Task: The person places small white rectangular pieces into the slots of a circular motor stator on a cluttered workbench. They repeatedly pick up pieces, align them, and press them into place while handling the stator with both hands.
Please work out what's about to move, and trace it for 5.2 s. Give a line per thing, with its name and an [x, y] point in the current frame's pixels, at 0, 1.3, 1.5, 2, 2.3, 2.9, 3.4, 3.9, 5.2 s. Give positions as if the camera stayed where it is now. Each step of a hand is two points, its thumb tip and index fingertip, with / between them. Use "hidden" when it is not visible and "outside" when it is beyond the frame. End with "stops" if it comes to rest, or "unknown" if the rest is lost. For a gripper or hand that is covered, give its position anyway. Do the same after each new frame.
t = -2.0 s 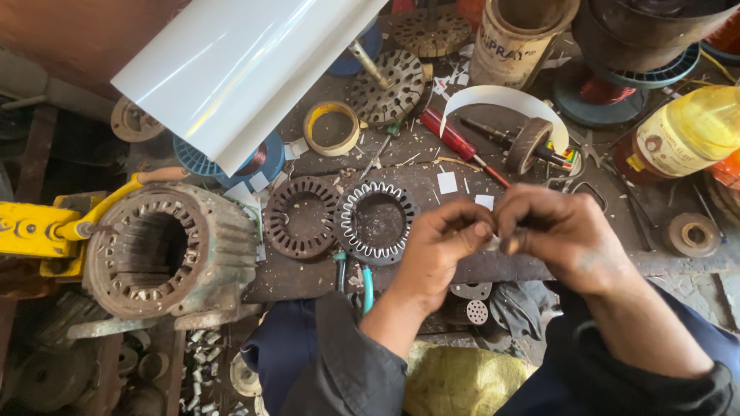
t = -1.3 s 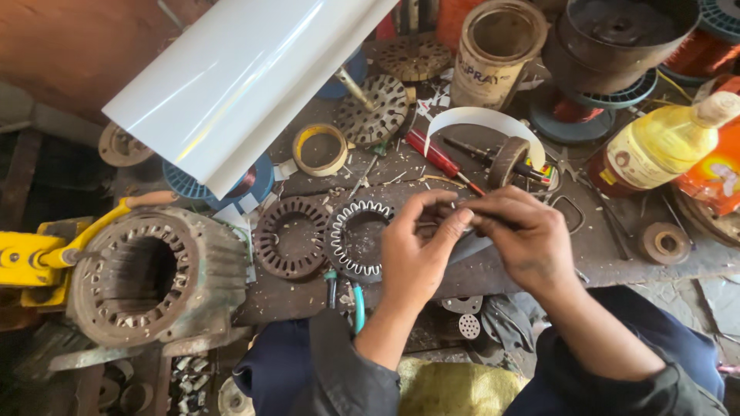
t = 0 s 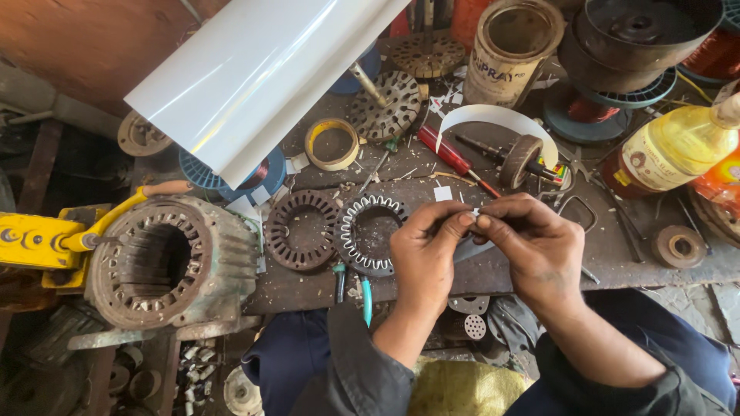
large metal scissors: [526, 235] [550, 215] [554, 216] [583, 269] [577, 268] [573, 259] [583, 261] [606, 255] [590, 276]
small white insulation paper piece: [475, 214] [452, 262] [450, 250] [449, 249] [450, 253] [450, 253] [453, 253] hidden [436, 251]
left hand: [468, 218]/[467, 210] [448, 288]/[454, 266] [450, 290]/[455, 266] [477, 298]/[456, 257] [470, 300]/[459, 261] [468, 300]/[460, 262] [476, 298]/[462, 259] [445, 264]/[454, 233] [446, 257]/[433, 234]
right hand: [485, 221]/[485, 213] [505, 260]/[496, 236] [510, 262]/[500, 239] [517, 279]/[501, 253] [505, 266]/[489, 243] [488, 267]/[488, 251] [516, 253]/[504, 237] [518, 242]/[509, 230] [507, 268]/[496, 252]

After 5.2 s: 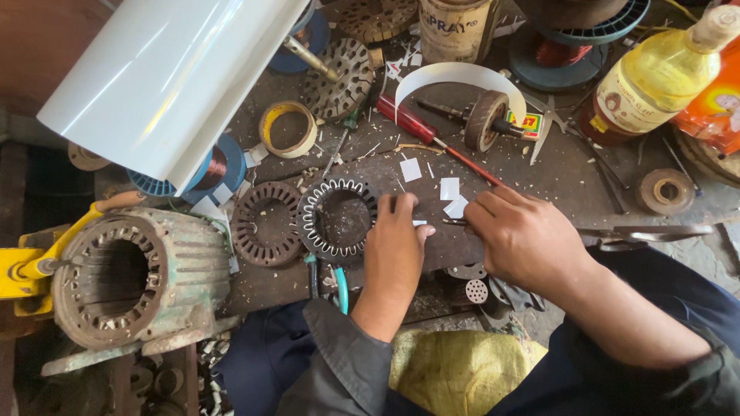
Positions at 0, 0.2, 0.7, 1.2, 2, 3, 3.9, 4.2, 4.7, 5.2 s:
large metal scissors: [572, 232] [555, 223] [537, 209] [541, 218] [540, 218] [572, 217] [556, 215] [551, 210] [549, 210] [553, 214]
small white insulation paper piece: [419, 224] [422, 223] [425, 224] [428, 226] [432, 227] [440, 217] [436, 225] [436, 222] [434, 212] [429, 217]
left hand: [431, 229]/[413, 207] [433, 229]/[412, 211] [448, 257]/[431, 229] [457, 270]/[436, 232] [423, 238]/[424, 228] [437, 220]/[435, 199] [456, 271]/[446, 231] [455, 270]/[445, 231] [431, 240]/[435, 218] [432, 231]/[436, 206]
right hand: [491, 233]/[477, 218] [473, 231]/[462, 216] [459, 224]/[459, 212] [467, 238]/[462, 221] [467, 246]/[457, 219] [489, 225]/[481, 210] [474, 233]/[470, 218] [477, 233]/[470, 214] [478, 224]/[471, 212] [478, 237]/[467, 221]

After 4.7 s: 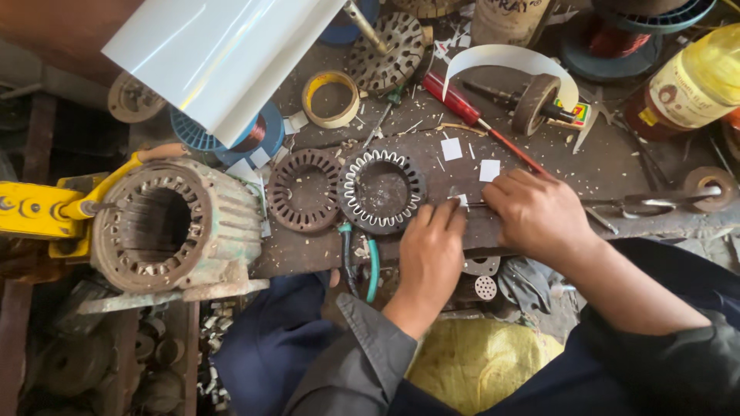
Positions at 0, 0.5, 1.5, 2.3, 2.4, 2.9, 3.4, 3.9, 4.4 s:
stator ring with white slot liners: [382, 191] [382, 191] [382, 191] [393, 194] [392, 193] [402, 194] [419, 200] [419, 210] [431, 204]
large metal scissors: [584, 205] [587, 209] [563, 184] stops
small white insulation paper piece: [461, 201] [455, 206] [452, 185] [435, 189] [436, 191] [438, 193] [440, 195] [442, 197] hidden
left hand: [456, 228]/[462, 207] [456, 221]/[463, 196] [441, 181]/[433, 178] [378, 183]/[355, 168] [381, 186]/[353, 166] [389, 184]/[367, 171] [434, 201]/[408, 179] [439, 225]/[404, 195] [459, 205]/[431, 180]
right hand: [504, 216]/[499, 204] [503, 230]/[494, 213] [465, 191]/[460, 172] [443, 193]/[440, 178] [446, 196]/[441, 182] [448, 206]/[436, 193] [451, 199]/[446, 182] [451, 202]/[448, 192] [463, 207]/[455, 190]

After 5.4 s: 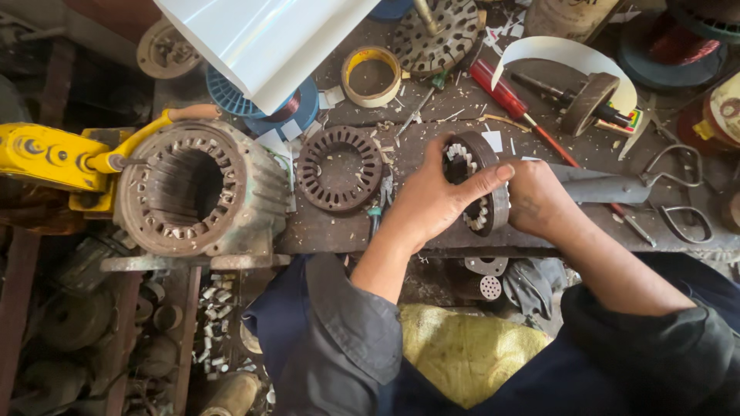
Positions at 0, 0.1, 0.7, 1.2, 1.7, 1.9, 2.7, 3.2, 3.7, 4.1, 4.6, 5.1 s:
stator ring with white slot liners: [476, 183] [474, 183] [474, 184] [474, 186] [477, 183] [479, 181] [431, 168] [422, 186] [423, 174] stops
small white insulation paper piece: [493, 141] [493, 141] [493, 141] [493, 141] [493, 141] [493, 141] [487, 139] [484, 142] [493, 147] [502, 148] [515, 145] [523, 150]
left hand: [507, 175]/[451, 138] [504, 174]/[454, 139] [506, 177]/[460, 140] [487, 187]/[458, 137] [465, 178]/[441, 130] [469, 176]/[452, 135] [407, 143]/[401, 137] [412, 171]/[404, 134] [409, 165]/[427, 142] [427, 159]/[421, 131] [513, 150]/[505, 142] [516, 147]/[513, 143]
right hand: [504, 200]/[492, 186] [497, 196]/[490, 180] [505, 206]/[496, 186] [475, 208]/[484, 190] [499, 176]/[499, 159] [483, 191]/[486, 178] [485, 150]/[488, 131] [477, 155]/[488, 133] [486, 166]/[503, 136] [507, 143]/[519, 131] [521, 156]/[522, 144] [531, 166]/[536, 144]

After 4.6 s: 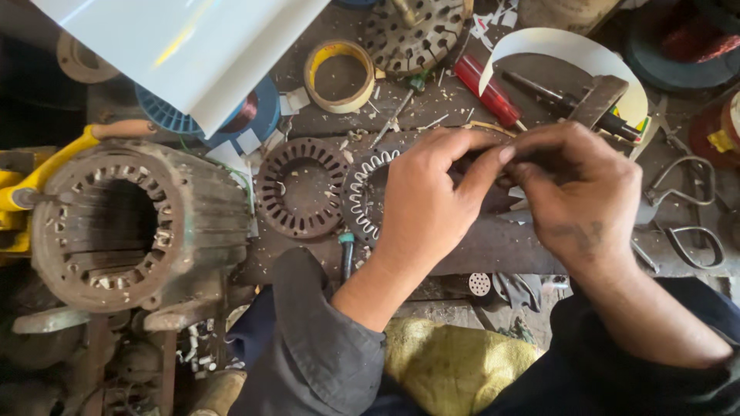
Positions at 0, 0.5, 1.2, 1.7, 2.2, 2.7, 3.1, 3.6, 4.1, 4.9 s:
small white insulation paper piece: [506, 165] [514, 168] [512, 142] [518, 159] [503, 153] [511, 149] [483, 163] [491, 144] [491, 166] [492, 167]
left hand: [504, 153]/[495, 142] [507, 147]/[504, 142] [487, 140]/[485, 122] [489, 162]/[490, 151] [481, 144]/[480, 132] [485, 142]/[485, 132] [467, 149]/[469, 146] [472, 146]/[474, 134] [470, 153]/[472, 145] [479, 148]/[470, 143]
right hand: [513, 157]/[515, 144] [525, 170]/[530, 145] [520, 136]/[516, 127] [516, 153]/[524, 129] [501, 174]/[510, 156] [506, 156]/[509, 124] [489, 171]/[488, 148] [499, 146]/[494, 138] [493, 160]/[499, 146] [515, 184]/[521, 148]

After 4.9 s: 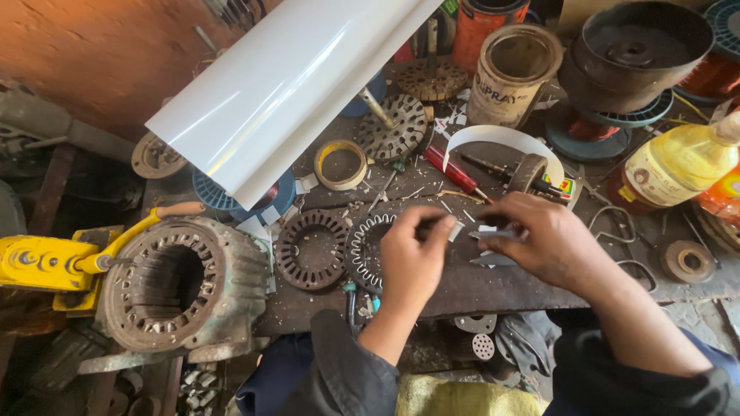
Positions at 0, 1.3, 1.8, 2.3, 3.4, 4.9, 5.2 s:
large metal scissors: [561, 248] [585, 260] [572, 255] [579, 267] [582, 262] [569, 261] [575, 261]
small white insulation paper piece: [456, 231] [460, 264] [458, 262] [461, 271] [433, 257] [449, 266] [456, 269]
left hand: [450, 219]/[444, 216] [476, 322]/[466, 273] [483, 317]/[465, 282] [452, 271]/[460, 256] [454, 278]/[434, 288] [454, 317]/[458, 273] [474, 321]/[460, 273]
right hand: [487, 247]/[488, 217] [494, 269]/[496, 261] [487, 256]/[492, 248] [496, 271]/[492, 262] [497, 273]/[498, 261] [486, 271]/[489, 262] [489, 270]/[496, 260]

